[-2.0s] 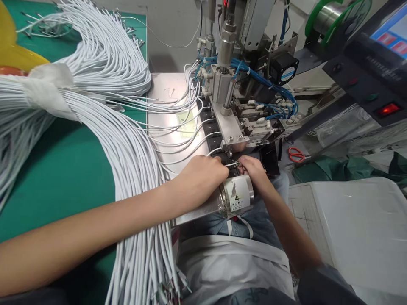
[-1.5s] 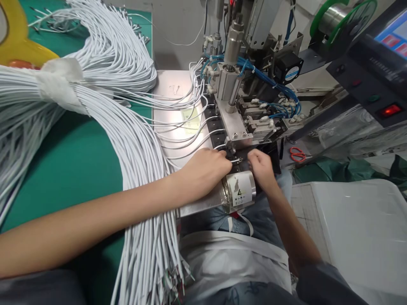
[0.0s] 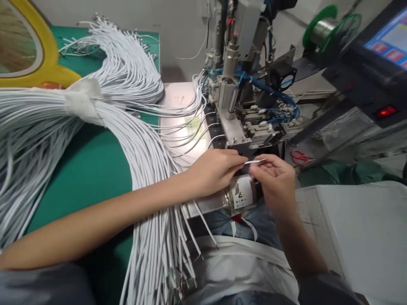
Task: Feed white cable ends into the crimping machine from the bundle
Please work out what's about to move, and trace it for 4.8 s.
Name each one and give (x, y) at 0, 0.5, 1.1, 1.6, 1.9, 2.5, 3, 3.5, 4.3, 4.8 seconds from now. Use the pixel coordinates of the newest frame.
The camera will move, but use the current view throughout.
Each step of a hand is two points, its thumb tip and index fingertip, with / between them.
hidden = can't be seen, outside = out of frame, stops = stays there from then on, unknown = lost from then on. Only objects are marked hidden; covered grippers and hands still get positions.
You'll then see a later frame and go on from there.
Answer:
white cable: (251, 162) (247, 164) (245, 164) (245, 163) (246, 163) (244, 162) (245, 159) (242, 161) stops
left hand: (243, 165)/(246, 169) (244, 165)/(250, 170) (244, 165)/(246, 171) (242, 165)/(243, 171) (237, 165)/(239, 169) (241, 164)/(240, 174) (240, 162)/(243, 168) (231, 166)/(235, 170) (227, 168)/(236, 167) (228, 169)/(237, 167)
right hand: (251, 166)/(253, 161) (250, 162)/(247, 163) (250, 160)/(245, 167) (251, 161)/(245, 174) (249, 162)/(254, 178) (250, 159)/(246, 152) (252, 155)/(251, 158) (246, 160)/(245, 163) (241, 162)/(242, 166) (247, 160)/(241, 161)

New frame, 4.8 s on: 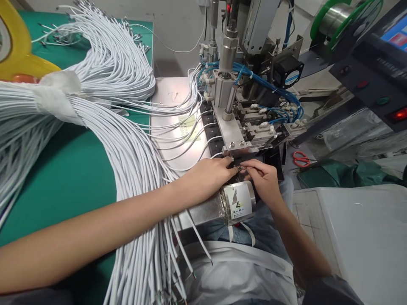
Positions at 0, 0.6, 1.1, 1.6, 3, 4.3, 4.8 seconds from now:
white cable: (238, 167) (238, 167) (238, 167) (232, 170) (212, 139) stops
white cable: hidden hidden hidden hidden (250, 177) (244, 172) (243, 171)
left hand: (225, 175)/(234, 172) (224, 175)/(234, 172) (225, 175)/(234, 172) (211, 176)/(211, 183) (242, 176)/(250, 182) (244, 174)/(244, 181) (241, 173)/(243, 178)
right hand: (246, 166)/(240, 166) (241, 163)/(241, 169) (240, 164)/(241, 169) (252, 164)/(254, 176) (253, 178)/(248, 184) (251, 173)/(241, 173) (249, 169)/(242, 178)

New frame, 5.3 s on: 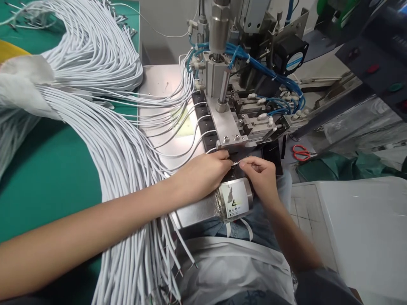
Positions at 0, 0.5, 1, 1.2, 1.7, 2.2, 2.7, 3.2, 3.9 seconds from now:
white cable: (235, 164) (235, 164) (235, 163) (234, 164) (226, 165) (222, 152) (206, 133) stops
white cable: hidden hidden hidden hidden hidden (198, 224) (243, 176) (239, 169) (237, 170)
left hand: (227, 168)/(226, 175) (216, 174)/(228, 168) (219, 171)/(228, 166) (219, 171)/(228, 167) (206, 173)/(206, 178) (219, 171)/(215, 179) (239, 174)/(241, 179) (235, 170)/(237, 173) (231, 172)/(225, 178)
right hand: (240, 163)/(239, 167) (237, 163)/(238, 168) (238, 160)/(237, 164) (235, 160)/(238, 167) (251, 164)/(250, 174) (208, 229)/(203, 223) (244, 177)/(240, 174) (244, 166)/(239, 172) (241, 170)/(237, 183)

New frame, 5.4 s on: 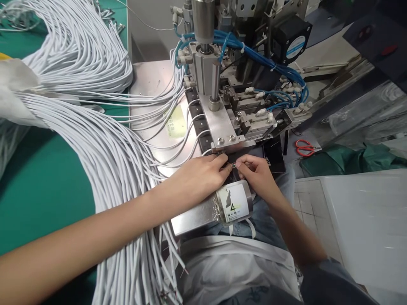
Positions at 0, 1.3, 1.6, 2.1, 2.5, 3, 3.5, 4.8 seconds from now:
white cable: (233, 165) hidden (200, 166) (200, 166) (200, 166) (200, 166) (200, 166) hidden
white cable: hidden hidden hidden hidden hidden (164, 206) (177, 207) (212, 211)
right hand: (235, 163)/(236, 170) (177, 211)/(174, 206) (176, 198)/(162, 186) (163, 200)/(162, 185) (169, 205)/(166, 186) (170, 215)/(162, 193) (183, 216)/(182, 209) (227, 237)/(230, 250)

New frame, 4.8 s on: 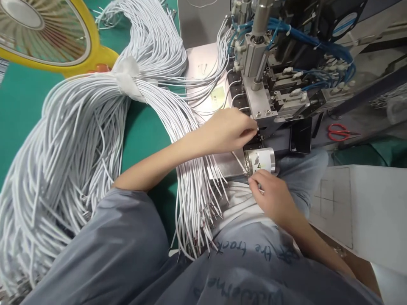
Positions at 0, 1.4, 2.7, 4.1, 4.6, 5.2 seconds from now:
white cable: (241, 164) (258, 133) (258, 130) (260, 136) (261, 136) (252, 138)
left hand: (250, 133)/(246, 141) (261, 132)/(253, 140) (256, 132)/(257, 135) (249, 140)/(251, 139) (249, 139)/(252, 139) (237, 141)/(234, 145)
right hand: (251, 180)/(251, 189) (263, 131)/(259, 131) (264, 125)/(259, 136) (265, 131)/(262, 133) (264, 133)/(262, 135) (277, 139)/(274, 144)

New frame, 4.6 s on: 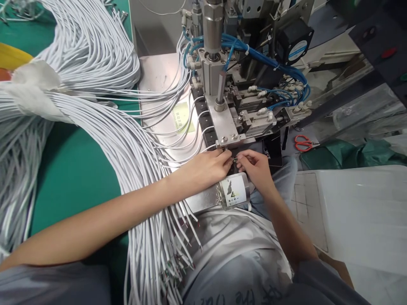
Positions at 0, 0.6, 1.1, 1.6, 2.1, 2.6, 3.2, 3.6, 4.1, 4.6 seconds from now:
white cable: (235, 159) (226, 163) (223, 150) (206, 130) stops
white cable: hidden hidden (196, 212) (233, 160) (233, 161) (228, 158) (226, 157) (227, 155) (226, 155) (229, 151)
left hand: (222, 166)/(226, 163) (208, 169)/(205, 173) (204, 161)/(206, 166) (226, 162)/(227, 167) (229, 164)/(235, 166) (225, 157)/(223, 164) (221, 160)/(217, 169) (226, 158)/(229, 161) (224, 156)/(224, 165) (225, 157)/(225, 162)
right hand: (238, 157)/(237, 158) (251, 165)/(249, 170) (199, 223)/(203, 227) (236, 164)/(239, 160) (237, 161)/(232, 159) (231, 160)/(229, 169) (230, 159)/(230, 173) (231, 153)/(225, 162) (232, 154)/(225, 148) (236, 148)/(232, 152)

